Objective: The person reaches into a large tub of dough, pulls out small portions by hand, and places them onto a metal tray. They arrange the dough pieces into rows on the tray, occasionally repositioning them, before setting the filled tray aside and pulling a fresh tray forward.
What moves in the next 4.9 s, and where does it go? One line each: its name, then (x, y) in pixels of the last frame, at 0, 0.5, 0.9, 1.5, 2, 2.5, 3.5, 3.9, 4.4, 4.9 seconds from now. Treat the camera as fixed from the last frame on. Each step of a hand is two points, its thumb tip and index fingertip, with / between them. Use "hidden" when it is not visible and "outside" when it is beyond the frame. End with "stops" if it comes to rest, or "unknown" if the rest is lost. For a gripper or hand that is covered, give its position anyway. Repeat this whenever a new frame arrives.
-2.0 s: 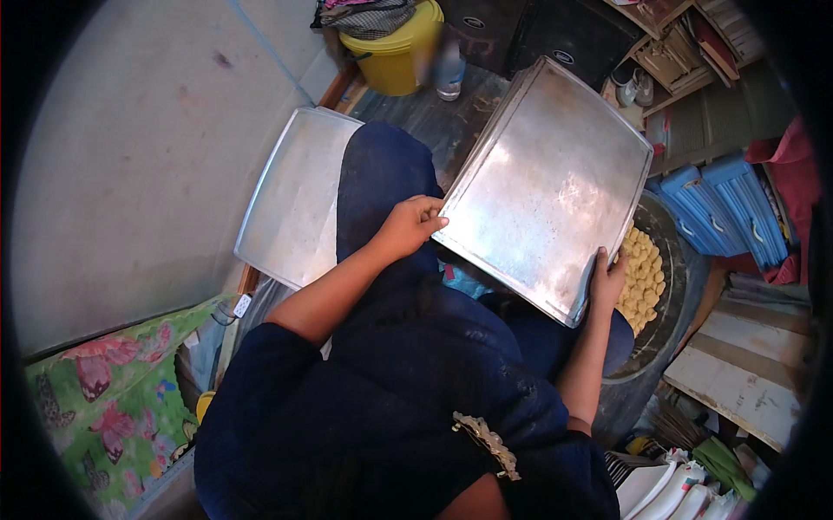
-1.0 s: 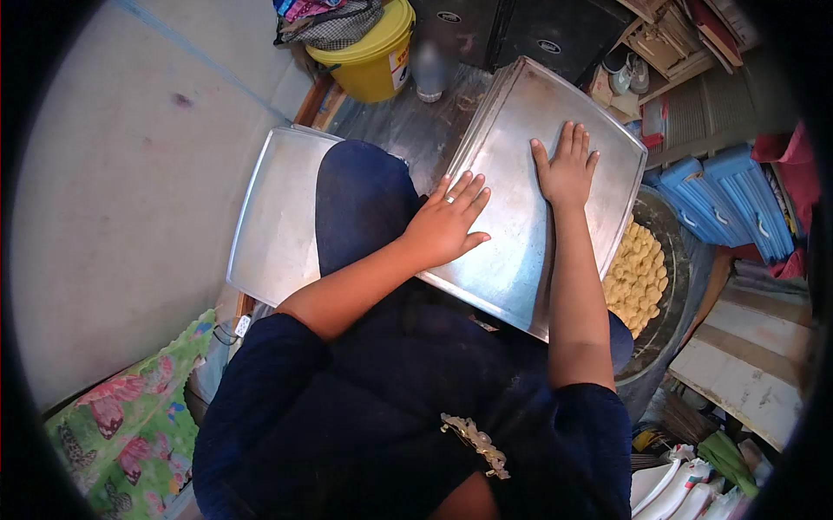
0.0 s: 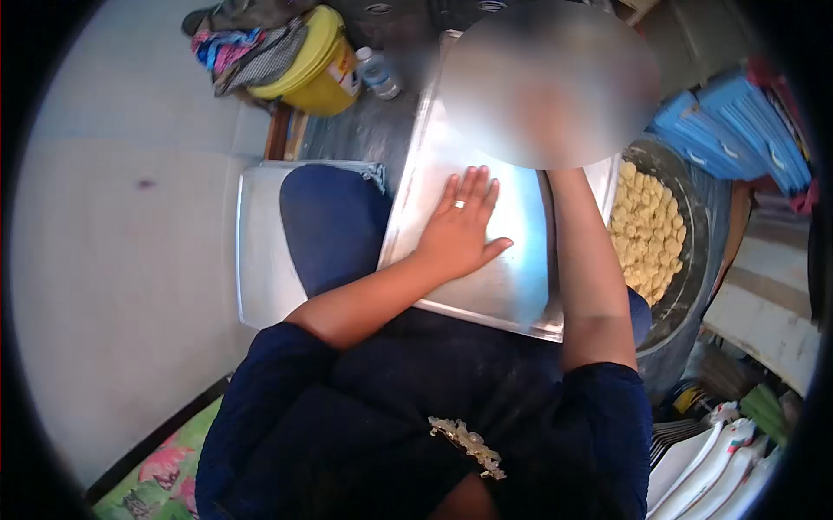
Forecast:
metal baking tray: (501, 195) (477, 162) stops
left hand: (504, 239)/(487, 178) (669, 200)/(670, 172) (638, 209)/(634, 186) (631, 213)/(627, 193) stops
right hand: (501, 94)/(535, 61) (584, 207)/(592, 197) (554, 243)/(566, 224) (576, 230)/(592, 229) (604, 244)/(615, 256) (626, 281)/(638, 302) (631, 277)/(636, 303) (611, 229)/(630, 238) (594, 239)/(604, 233) (589, 226)/(609, 214)

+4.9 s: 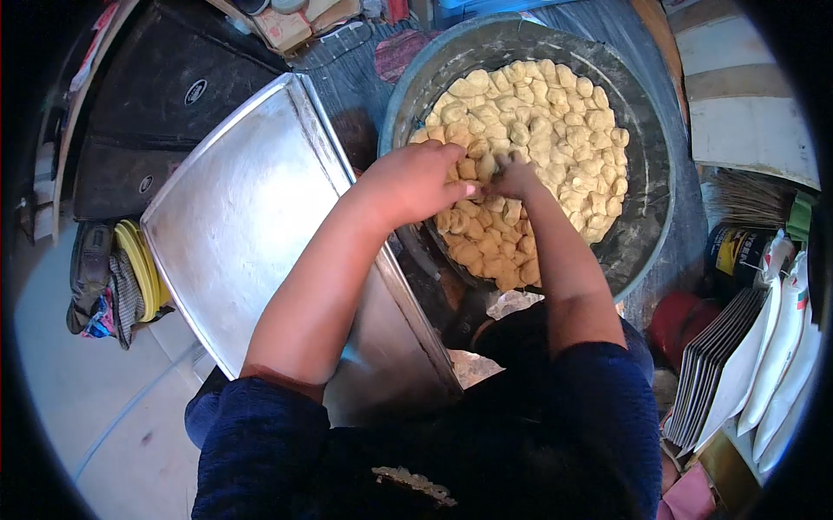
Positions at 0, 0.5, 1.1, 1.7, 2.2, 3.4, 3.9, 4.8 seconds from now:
handful of dough pieces: hidden hidden (525, 179) (391, 107) (265, 259) (266, 268) stops
left hand: (469, 188)/(456, 154) (471, 189)/(460, 153) (465, 187)/(456, 154) (157, 100)/(250, 41) (196, 253)/(203, 230) (279, 263)/(244, 210) (465, 316)/(464, 267) (463, 311)/(462, 276)
right hand: (481, 185)/(498, 147) (492, 239)/(502, 181) (517, 197)/(534, 168) (394, 186)/(376, 52) (250, 314)/(214, 295) (405, 146)/(431, 97) (473, 223)/(497, 189) (470, 226)/(481, 203)

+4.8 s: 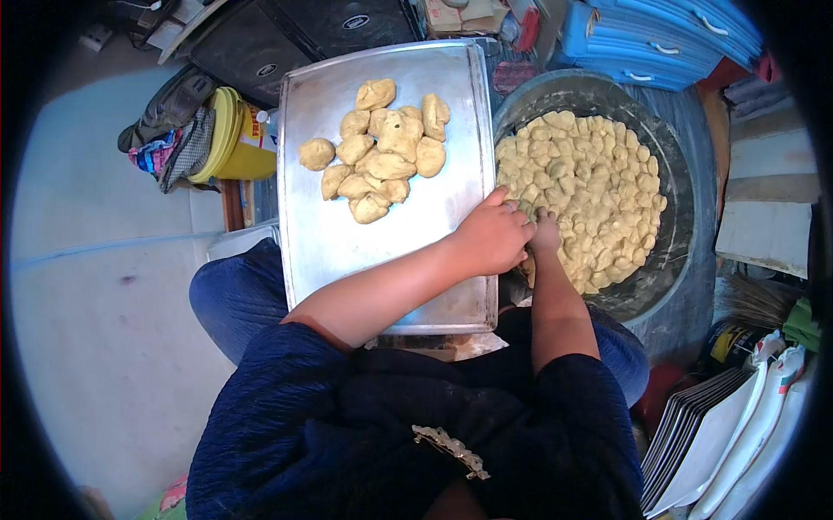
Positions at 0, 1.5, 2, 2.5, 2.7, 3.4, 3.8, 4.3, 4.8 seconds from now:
dough piece: (316, 153) (310, 124) (309, 103) (307, 88) stops
dough piece: hidden hidden hidden (362, 58) (362, 68) (383, 67) (372, 68) stops
dough piece: hidden hidden hidden hidden hidden (402, 93) (391, 108) (305, 127) (302, 128)
left hand: (518, 252)/(526, 225) (312, 126)/(306, 112) (308, 103)/(302, 92) (308, 89)/(304, 79) (310, 81)/(301, 69) (381, 74)/(384, 59) (383, 118)/(385, 105) (313, 136)/(310, 114) (337, 127)/(337, 109)
right hand: (523, 225)/(537, 211) (346, 181)/(321, 163) (331, 71)/(334, 55) (364, 64)/(350, 41) (377, 76)/(365, 56) (423, 60)/(435, 47) (423, 86)/(435, 62) (339, 121)/(346, 100) (381, 128)/(377, 112)

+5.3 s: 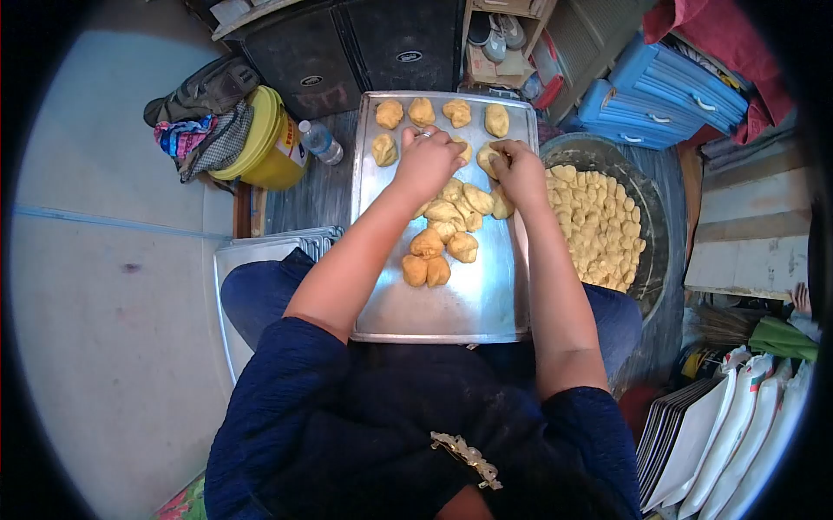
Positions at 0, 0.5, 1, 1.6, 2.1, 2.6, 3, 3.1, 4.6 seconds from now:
left hand: (462, 160)/(460, 148) (454, 131)/(454, 124) (461, 118)/(459, 106) (423, 111)/(415, 96) (434, 151)/(428, 138) (399, 116)/(390, 100) (458, 163)/(457, 152) (457, 162)/(455, 155) (393, 193)/(387, 177)
right hand: (492, 155)/(496, 142) (496, 152)/(498, 142) (493, 136)/(508, 117) (453, 129)/(449, 101) (458, 168)/(454, 145) (488, 161)/(488, 141) (484, 162)/(489, 142) (486, 154)/(494, 139) (423, 220)/(432, 182)

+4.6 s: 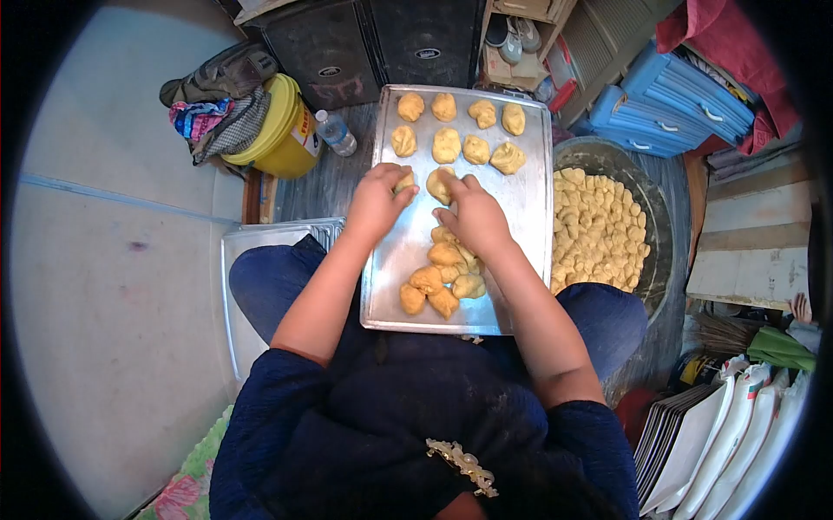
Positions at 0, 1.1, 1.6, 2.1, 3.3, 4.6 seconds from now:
dough piece: hidden (500, 248) (500, 248) (513, 197) stops
left hand: (411, 182)/(405, 166) (452, 155)/(454, 142) (477, 160)/(476, 144) (448, 201)/(452, 193) (449, 232)/(453, 209) (412, 251)/(417, 237)
right hand: (440, 210)/(450, 174) (503, 165)/(506, 136) (485, 201)/(498, 182) (513, 200)/(520, 184) (485, 245)/(491, 216) (479, 239)/(484, 223)

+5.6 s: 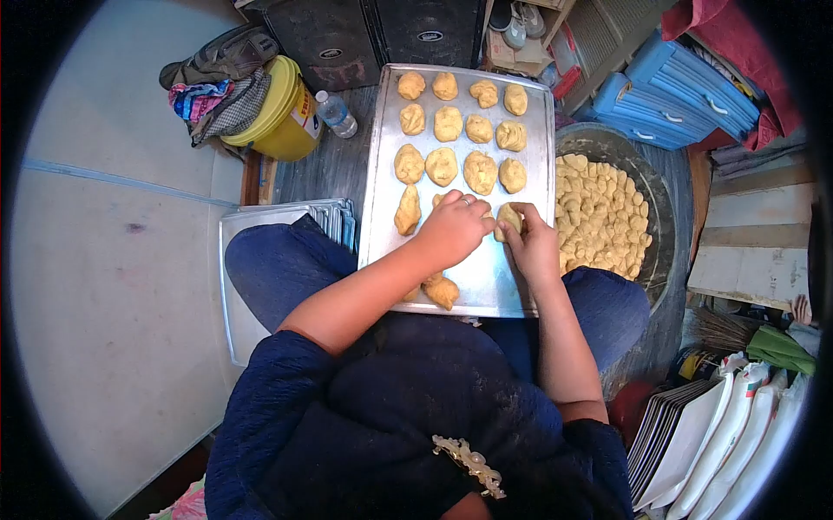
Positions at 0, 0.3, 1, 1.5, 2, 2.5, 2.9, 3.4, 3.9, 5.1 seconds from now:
dough piece: (441, 292) (441, 292) (447, 291) hidden hidden hidden hidden (473, 265) stops
left hand: (475, 232)/(485, 223) (425, 256)/(432, 233) (408, 266)/(406, 247) (415, 274)/(417, 257) (412, 226)/(416, 200) (407, 279)/(408, 259) (416, 182)/(419, 163) (440, 181)/(445, 162) (475, 179)/(478, 164) (489, 261)/(495, 232)
right hand: (502, 221)/(512, 205) (466, 265)/(474, 243) (441, 296)/(444, 266) (442, 275)/(445, 246) (451, 281)/(450, 248) (443, 284)/(437, 252) (442, 226)/(439, 198) (481, 183)/(477, 160) (512, 183)/(516, 161) (508, 240)/(509, 206)

